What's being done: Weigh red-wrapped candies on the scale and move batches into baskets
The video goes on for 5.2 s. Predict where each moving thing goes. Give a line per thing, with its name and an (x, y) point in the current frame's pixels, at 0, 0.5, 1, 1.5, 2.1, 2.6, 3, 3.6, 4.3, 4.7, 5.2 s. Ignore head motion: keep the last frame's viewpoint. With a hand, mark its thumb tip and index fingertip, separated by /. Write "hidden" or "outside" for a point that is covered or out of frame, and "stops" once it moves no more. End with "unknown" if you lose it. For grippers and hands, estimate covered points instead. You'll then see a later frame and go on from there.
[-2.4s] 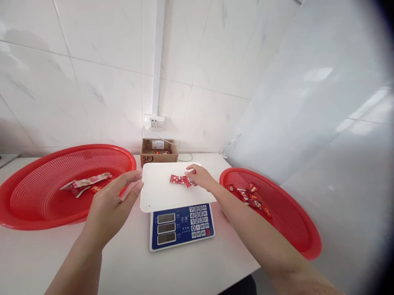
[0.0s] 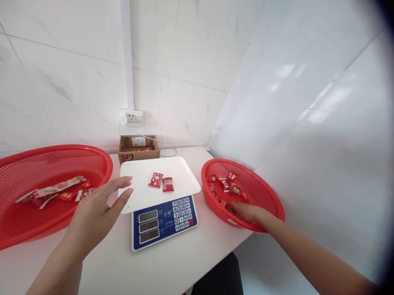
small orange-red candy: hidden hidden hidden hidden (160, 164) (155, 191) stops
red candy packet with white lettering: hidden hidden hidden (151, 183) (139, 184) (128, 178) (149, 186) (177, 166) (182, 169) (183, 184) (184, 185)
dark red candy with white print: hidden hidden hidden hidden hidden (115, 184) (131, 188) (112, 177) (105, 177) stops
dark red candy with gold print: hidden hidden hidden hidden (139, 203) (130, 196) (142, 205) (129, 182) (124, 182) stops
left hand: (130, 190)/(129, 182) (129, 189)/(128, 181) (134, 192)/(132, 183) (144, 185)/(157, 178) (132, 179)/(137, 176) (125, 177)/(127, 174) (146, 187)/(146, 181) (122, 179)/(121, 175) (116, 178)/(115, 175) stops

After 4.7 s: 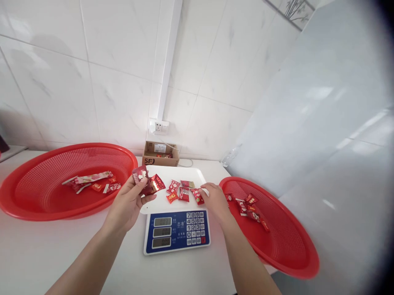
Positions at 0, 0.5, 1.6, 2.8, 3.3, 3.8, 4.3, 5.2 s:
dark red candy with white print: (140, 175) (139, 176) (157, 188) (165, 188) (168, 191) stops
dark red candy with gold print: (155, 184) (154, 184) (176, 197) (208, 256) (226, 270) (228, 275) (227, 272) (225, 272)
left hand: (150, 177)/(148, 175) (148, 177)/(147, 174) (165, 189)/(166, 185) (166, 191)/(166, 190) (156, 204)/(152, 200) (170, 208)/(169, 200) (181, 216)/(179, 198) (194, 213)/(191, 194)
right hand: (201, 190)/(198, 188) (189, 183)/(187, 179) (184, 199)/(183, 202) (217, 257)/(216, 265) (231, 264)/(227, 269) (232, 265)/(229, 269) (232, 264)/(228, 267) (230, 265)/(226, 268)

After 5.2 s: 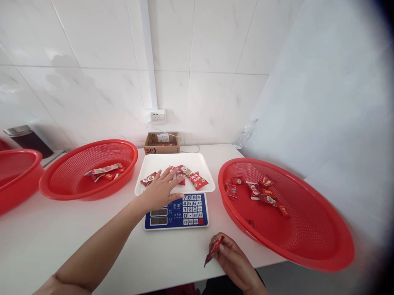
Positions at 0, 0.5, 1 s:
left hand: (184, 195)/(184, 178) (182, 193)/(182, 177) (197, 185)/(197, 177)

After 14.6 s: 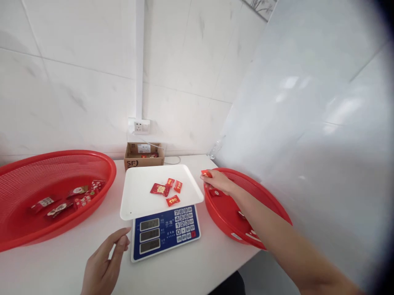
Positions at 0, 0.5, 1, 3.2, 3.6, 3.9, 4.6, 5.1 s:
small orange-red candy: (206, 174) (239, 228) (239, 228) hidden (225, 198) (196, 191) (179, 180) (223, 188)
red striped candy packet: hidden hidden (221, 180) (163, 179) stops
dark red candy with white emblem: hidden (243, 214) (243, 214) hidden (230, 201) (202, 196) (177, 189) (182, 193)

